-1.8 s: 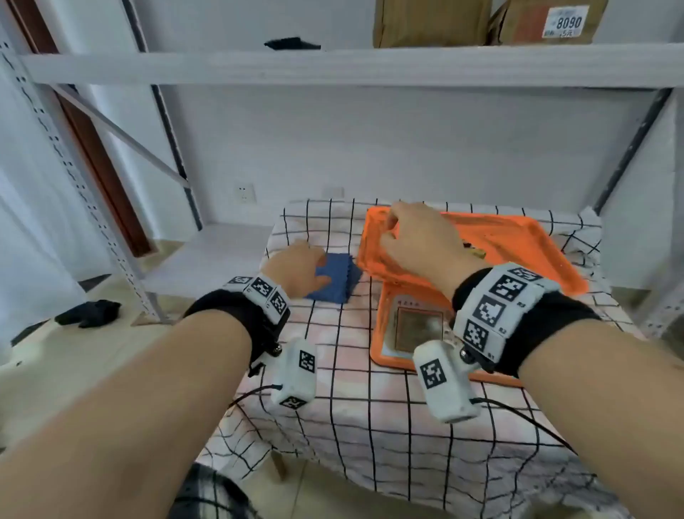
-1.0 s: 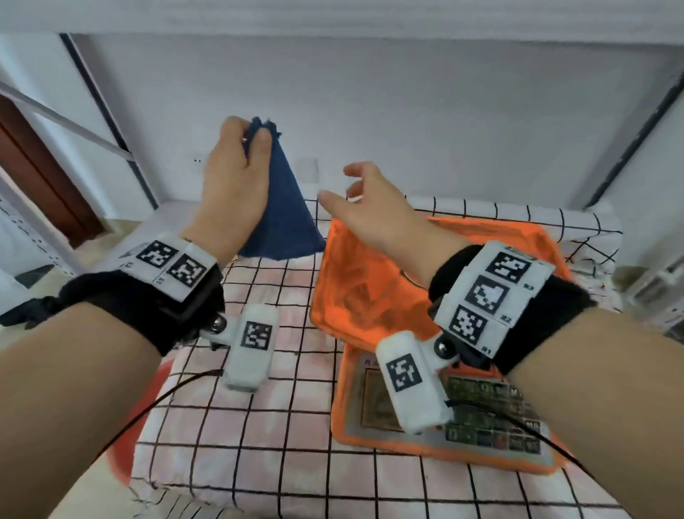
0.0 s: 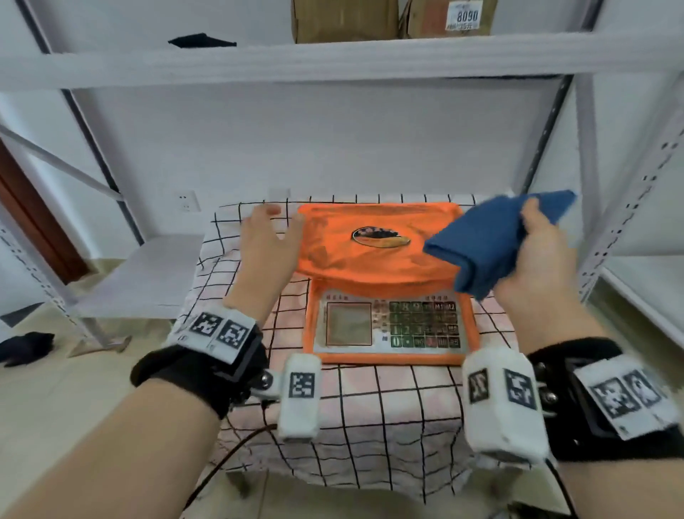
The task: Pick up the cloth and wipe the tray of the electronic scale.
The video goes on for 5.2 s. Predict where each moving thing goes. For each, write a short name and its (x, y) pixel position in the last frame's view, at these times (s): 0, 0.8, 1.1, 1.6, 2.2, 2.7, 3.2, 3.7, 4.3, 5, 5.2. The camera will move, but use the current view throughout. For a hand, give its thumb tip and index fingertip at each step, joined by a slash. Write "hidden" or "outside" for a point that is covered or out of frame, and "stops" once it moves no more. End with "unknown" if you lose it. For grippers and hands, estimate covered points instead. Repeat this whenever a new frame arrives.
blue cloth: (492, 238) (486, 273) (440, 262) (425, 242) (428, 282) (370, 294) (404, 281) (351, 297) (383, 291) (375, 281) (343, 292)
left hand: (300, 211)/(282, 205) (284, 254)/(288, 259) (253, 251)/(256, 255) (227, 246)/(231, 249) (300, 261)/(269, 232) (350, 285)/(345, 266) (283, 254)/(269, 232) (272, 251)/(254, 236) (317, 270)/(310, 259) (302, 255)/(301, 253) (287, 255)/(290, 251)
right hand: (520, 195)/(500, 197) (481, 238)/(484, 248) (440, 232)/(446, 239) (425, 254)/(434, 247) (427, 281)/(420, 276) (356, 291)/(347, 288) (398, 281)/(399, 259) (361, 287)/(352, 272) (391, 279)/(383, 275) (374, 256)/(358, 261) (342, 268)/(342, 270)

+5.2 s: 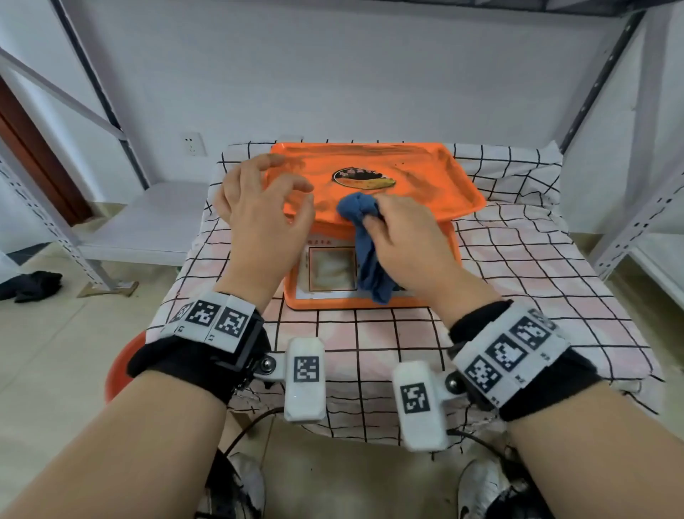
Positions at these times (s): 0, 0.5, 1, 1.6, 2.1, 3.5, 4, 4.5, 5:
blue cloth: (367, 242) (341, 246) (331, 249) (268, 241) (316, 246) (310, 251) (356, 254) (324, 254) (420, 253)
left hand: (307, 195)/(310, 192) (275, 197)/(278, 188) (251, 210)/(252, 196) (225, 217)/(232, 190) (210, 226)/(220, 199) (230, 221)/(236, 197) (243, 208)/(248, 187) (277, 213)/(284, 203) (323, 199)/(311, 208)
right hand: (367, 215)/(367, 218) (351, 243)/(341, 228) (346, 246)/(332, 227) (267, 229)/(251, 206) (324, 238)/(315, 231) (314, 226)/(314, 223) (362, 235)/(354, 227) (320, 227)/(328, 234) (421, 211)/(413, 225)

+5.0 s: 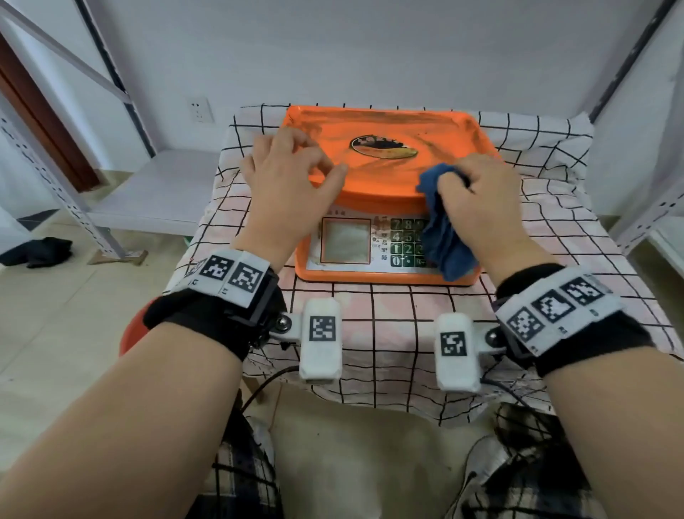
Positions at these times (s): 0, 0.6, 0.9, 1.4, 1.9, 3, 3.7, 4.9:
blue cloth: (442, 223) (467, 216) (408, 226) (419, 224) (403, 229) (306, 197) (319, 227) (468, 76)
left hand: (344, 163)/(330, 173) (347, 178)/(358, 168) (356, 188)/(355, 190) (341, 162)/(331, 168) (291, 160)/(277, 139) (243, 162)/(245, 148) (289, 175)/(271, 186) (491, 24)/(473, 47)
right hand: (447, 178)/(437, 193) (476, 169)/(482, 191) (418, 190)/(432, 203) (425, 188)/(427, 208) (413, 180)/(406, 195) (322, 155)/(306, 155) (324, 193)/(310, 177) (445, 98)/(491, 60)

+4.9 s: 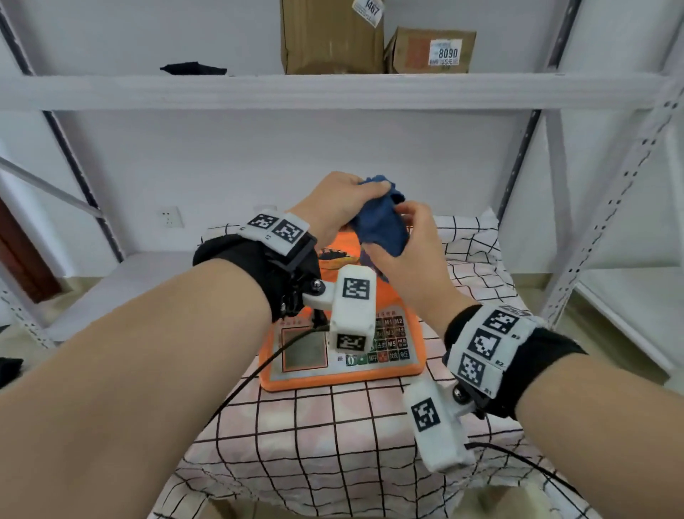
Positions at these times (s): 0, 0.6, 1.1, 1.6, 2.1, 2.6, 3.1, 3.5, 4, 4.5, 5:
blue cloth: (379, 219) (394, 282) (406, 279) (402, 284) (355, 294) (315, 301) (289, 299) (259, 299) (232, 282) (239, 288) (249, 298)
left hand: (389, 186)/(380, 199) (336, 251)/(327, 256) (370, 298)/(354, 295) (340, 302)/(337, 305) (293, 278)/(289, 261) (236, 272)/(230, 266) (229, 275)/(243, 284) (209, 269)/(221, 265) (194, 266)/(215, 271) (189, 273)/(205, 285) (220, 289)/(233, 295)
right hand: (365, 237)/(393, 209) (412, 273)/(411, 271) (431, 306)/(415, 289) (422, 302)/(406, 290) (378, 310)/(365, 308) (350, 309)/(339, 322) (315, 294)/(292, 303) (285, 291)/(264, 300) (262, 293)/(244, 295) (273, 294)/(248, 302) (290, 293)/(268, 315)

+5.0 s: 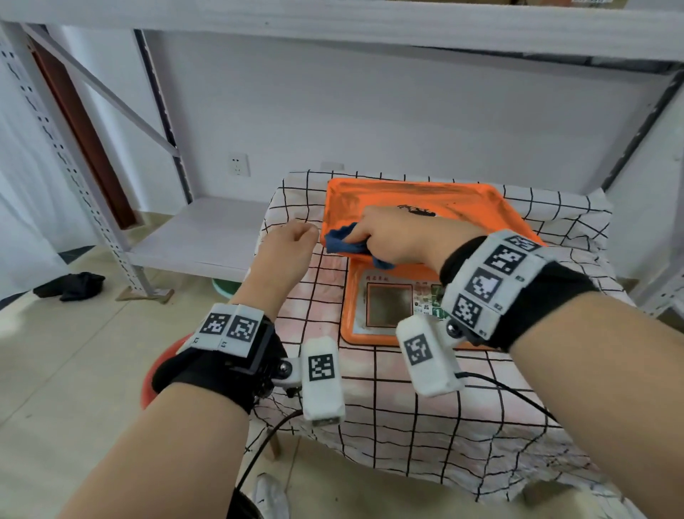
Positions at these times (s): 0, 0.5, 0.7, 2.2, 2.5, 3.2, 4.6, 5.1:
blue cloth: (345, 241) (338, 238) (334, 225) (386, 253) (390, 251) (393, 243) (339, 229) (458, 256)
left hand: (314, 228)/(325, 236) (298, 226)/(310, 222) (308, 228)/(311, 220) (330, 229)/(319, 221) (330, 227)/(329, 215) (344, 225)/(345, 214) (307, 219)/(314, 208) (332, 217)/(338, 209)
right hand: (385, 243)/(367, 260) (365, 242)/(327, 246) (355, 237)/(334, 240) (410, 248)/(378, 248) (421, 246)/(384, 245) (411, 243)/(401, 255) (346, 236)/(342, 249) (476, 249)/(464, 265)

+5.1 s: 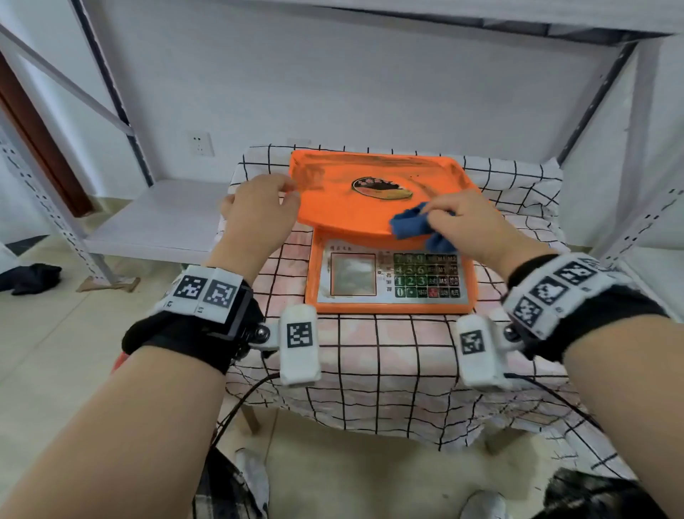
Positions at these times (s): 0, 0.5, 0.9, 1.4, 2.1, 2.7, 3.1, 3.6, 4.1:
blue cloth: (415, 224) (345, 222) (430, 224) (460, 218) (454, 199) (435, 187) (427, 218) (363, 198) (393, 199)
left hand: (289, 188)/(296, 181) (311, 181)/(316, 176) (349, 191)/(352, 189) (384, 194)/(384, 192) (411, 220)/(408, 209) (406, 220)/(404, 210) (380, 198)/(388, 186) (335, 198)/(343, 185) (323, 189)/(340, 174)
right hand: (431, 216)/(421, 232) (361, 222)/(372, 244) (445, 210)/(441, 234) (483, 208)/(469, 220) (470, 211)/(457, 224) (443, 201)/(430, 205) (449, 214)/(421, 223) (375, 204)/(361, 212) (410, 217)/(393, 227)

